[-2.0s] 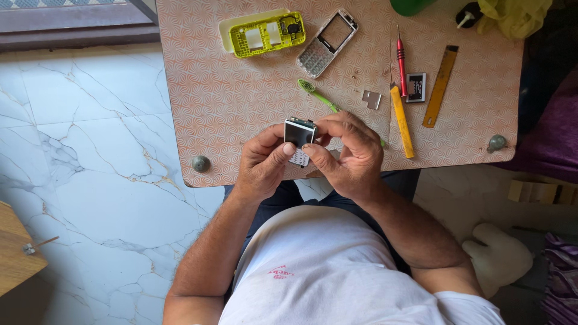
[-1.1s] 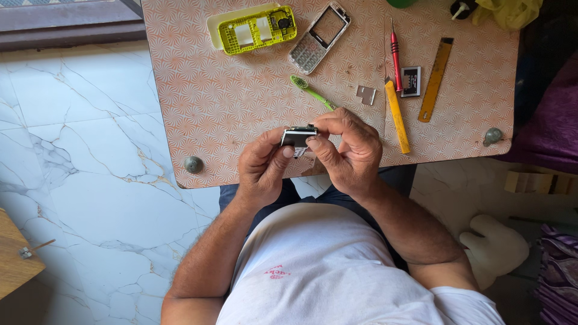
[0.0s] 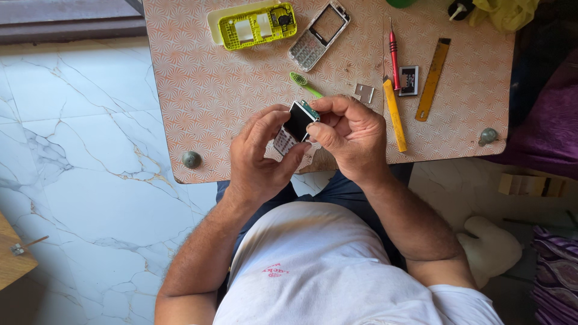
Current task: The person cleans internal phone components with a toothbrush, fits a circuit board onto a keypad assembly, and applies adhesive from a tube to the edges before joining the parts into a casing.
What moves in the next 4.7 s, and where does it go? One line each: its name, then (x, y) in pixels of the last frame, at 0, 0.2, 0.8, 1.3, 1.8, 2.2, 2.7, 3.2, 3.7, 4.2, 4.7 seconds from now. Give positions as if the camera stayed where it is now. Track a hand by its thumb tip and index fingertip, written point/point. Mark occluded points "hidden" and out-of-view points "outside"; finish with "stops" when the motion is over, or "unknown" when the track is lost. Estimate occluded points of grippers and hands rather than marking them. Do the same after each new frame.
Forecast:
green phone circuit board with screen and keypad: (294, 128) (303, 127) (304, 137) (299, 145) (300, 144) (297, 146) (299, 147) (289, 142) (283, 126) stops
red precision screwdriver: (394, 56) (394, 56) (394, 56) (394, 56) (394, 56) (394, 56) (394, 56) (394, 56) (383, 46) (424, 81) (372, 124)
left hand: (309, 147)/(287, 115) (308, 153)/(295, 119) (311, 163)/(299, 128) (315, 161)/(297, 120) (313, 158)/(298, 123) (310, 157)/(289, 125) (311, 161)/(293, 119) (285, 138)/(296, 127) (278, 125)/(288, 105) (280, 121)/(290, 101) (277, 122)/(290, 107)
right hand: (312, 128)/(312, 106) (313, 138)/(316, 108) (322, 144)/(324, 115) (324, 151)/(329, 125) (326, 152)/(334, 126) (323, 155)/(333, 131) (327, 155)/(336, 132) (354, 128)/(356, 113) (382, 54)/(395, 54) (435, 60)/(420, 39) (354, 123)/(353, 114)

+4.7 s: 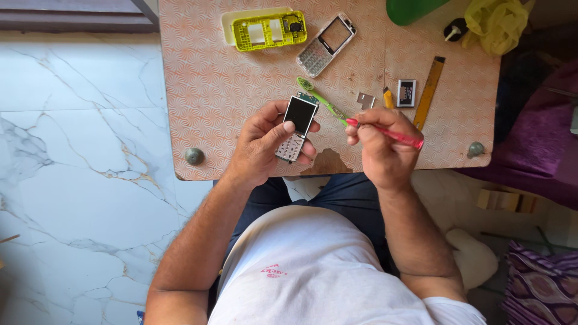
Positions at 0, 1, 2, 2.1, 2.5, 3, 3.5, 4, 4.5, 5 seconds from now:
red precision screwdriver: (379, 131) (361, 129) (357, 149) (359, 151) (364, 146) (363, 147) (361, 147) (359, 143) (335, 143) (370, 146)
left hand: (291, 122)/(303, 109) (296, 129)/(309, 107) (289, 134)/(301, 103) (294, 135)/(299, 94) (290, 136)/(302, 105) (287, 136)/(300, 107) (288, 137)/(301, 107) (295, 140)/(304, 110) stops
right hand: (364, 128)/(364, 120) (348, 130)/(354, 121) (337, 147)/(350, 137) (337, 147)/(352, 139) (344, 144)/(358, 137) (343, 146)/(357, 138) (341, 145)/(356, 137) (338, 138)/(353, 130) (320, 142)/(329, 133) (350, 144)/(364, 136)

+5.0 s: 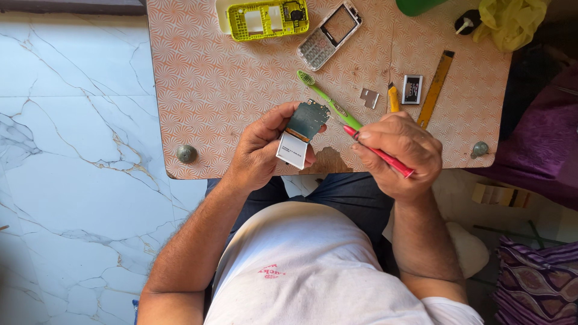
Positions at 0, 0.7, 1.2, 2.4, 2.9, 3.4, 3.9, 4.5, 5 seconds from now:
green phone circuit board with screen and keypad: (301, 133) (300, 132) (300, 131) (304, 131) (301, 135) (295, 138) (306, 132) (311, 132) (314, 130)
red precision screwdriver: (374, 149) (372, 148) (364, 155) (389, 119) (370, 118) (352, 124) (362, 116) (366, 113) (368, 113)
left hand: (294, 141)/(304, 107) (292, 138)/(304, 106) (292, 138)/(303, 106) (299, 141)/(307, 108) (296, 142)/(306, 114) (283, 130)/(302, 123) (297, 139)/(304, 125) (301, 143)/(306, 129) (308, 143)/(313, 124)
right hand: (352, 146)/(368, 139) (348, 148)/(364, 139) (342, 152)/(357, 146) (355, 141)/(369, 124) (335, 139)/(350, 120) (315, 146)/(334, 128) (324, 136)/(345, 120) (327, 137)/(348, 118) (332, 134)/(351, 119)

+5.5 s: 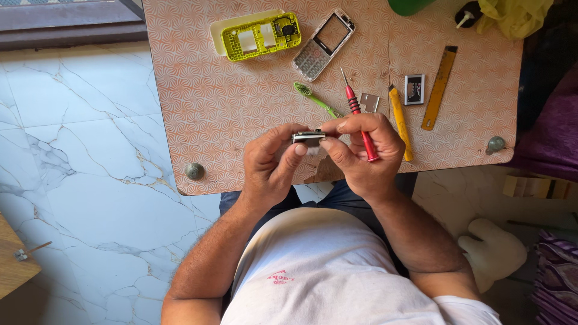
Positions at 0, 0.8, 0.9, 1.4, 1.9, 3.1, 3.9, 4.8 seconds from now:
green phone circuit board with screen and keypad: (309, 140) (310, 146) (310, 146) (308, 146) (306, 151) (279, 136) stops
red precision screwdriver: (360, 120) (357, 121) (357, 121) (355, 123) (353, 125) (315, 152) (360, 162) (371, 43)
left hand: (306, 149)/(306, 132) (306, 148)/(303, 136) (307, 148)/(303, 137) (303, 148)/(299, 139) (300, 147)/(296, 142) (278, 132)/(285, 112) (235, 115)/(288, 112) (259, 124)/(290, 116)
right hand: (328, 144)/(344, 127) (325, 146)/(344, 129) (324, 147)/(343, 129) (324, 147)/(344, 131) (322, 151)/(341, 135) (289, 165)/(301, 151) (367, 169)/(359, 143) (376, 46)/(367, 37)

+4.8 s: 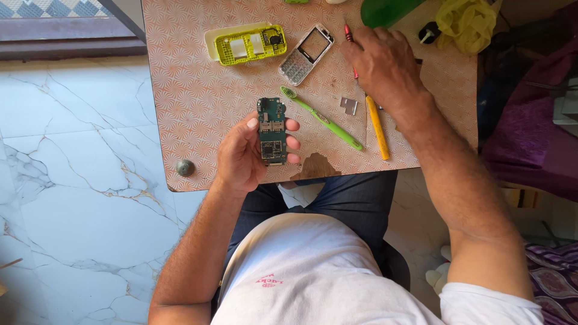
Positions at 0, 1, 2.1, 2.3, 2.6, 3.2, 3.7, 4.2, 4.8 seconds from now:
green phone circuit board with screen and keypad: (272, 132) (272, 120) stops
left hand: (252, 120)/(281, 114) (266, 108)/(271, 106) (260, 109)/(278, 99) (261, 108)/(279, 98) (263, 106)/(281, 94) (263, 104)/(281, 93) (263, 104)/(282, 92) (265, 101)/(284, 89) (262, 111)/(279, 100)
right hand: (357, 56)/(349, 48) (320, 135)/(325, 133) stops

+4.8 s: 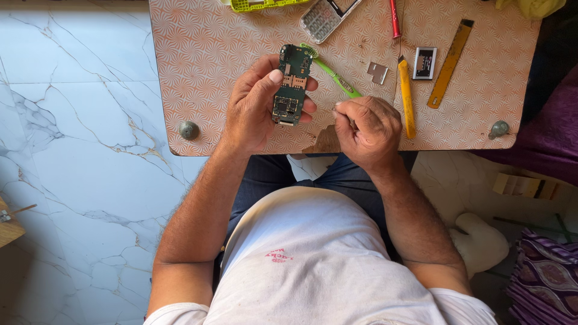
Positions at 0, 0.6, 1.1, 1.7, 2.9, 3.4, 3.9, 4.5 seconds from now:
green phone circuit board with screen and keypad: (292, 85) (286, 84) (279, 79) (283, 76) (290, 85) (292, 85) (290, 78) (296, 76)
small silver metal shield plate: (377, 72) (377, 72) (377, 72) (377, 72) (326, 98) (318, 101) (325, 103) (328, 97)
left hand: (276, 73)/(296, 61) (255, 65)/(297, 56) (254, 64)/(285, 55) (272, 84)/(291, 53) (310, 103)/(296, 54) (313, 105)/(298, 55) (269, 78)/(295, 52) (294, 93)/(301, 55)
right hand: (336, 107)/(341, 106) (331, 88)/(343, 80) (336, 102)/(345, 91) (402, 80)/(410, 60) (333, 101)/(340, 100) (324, 112)/(327, 97) (333, 108)/(333, 92) (335, 102)/(338, 81)

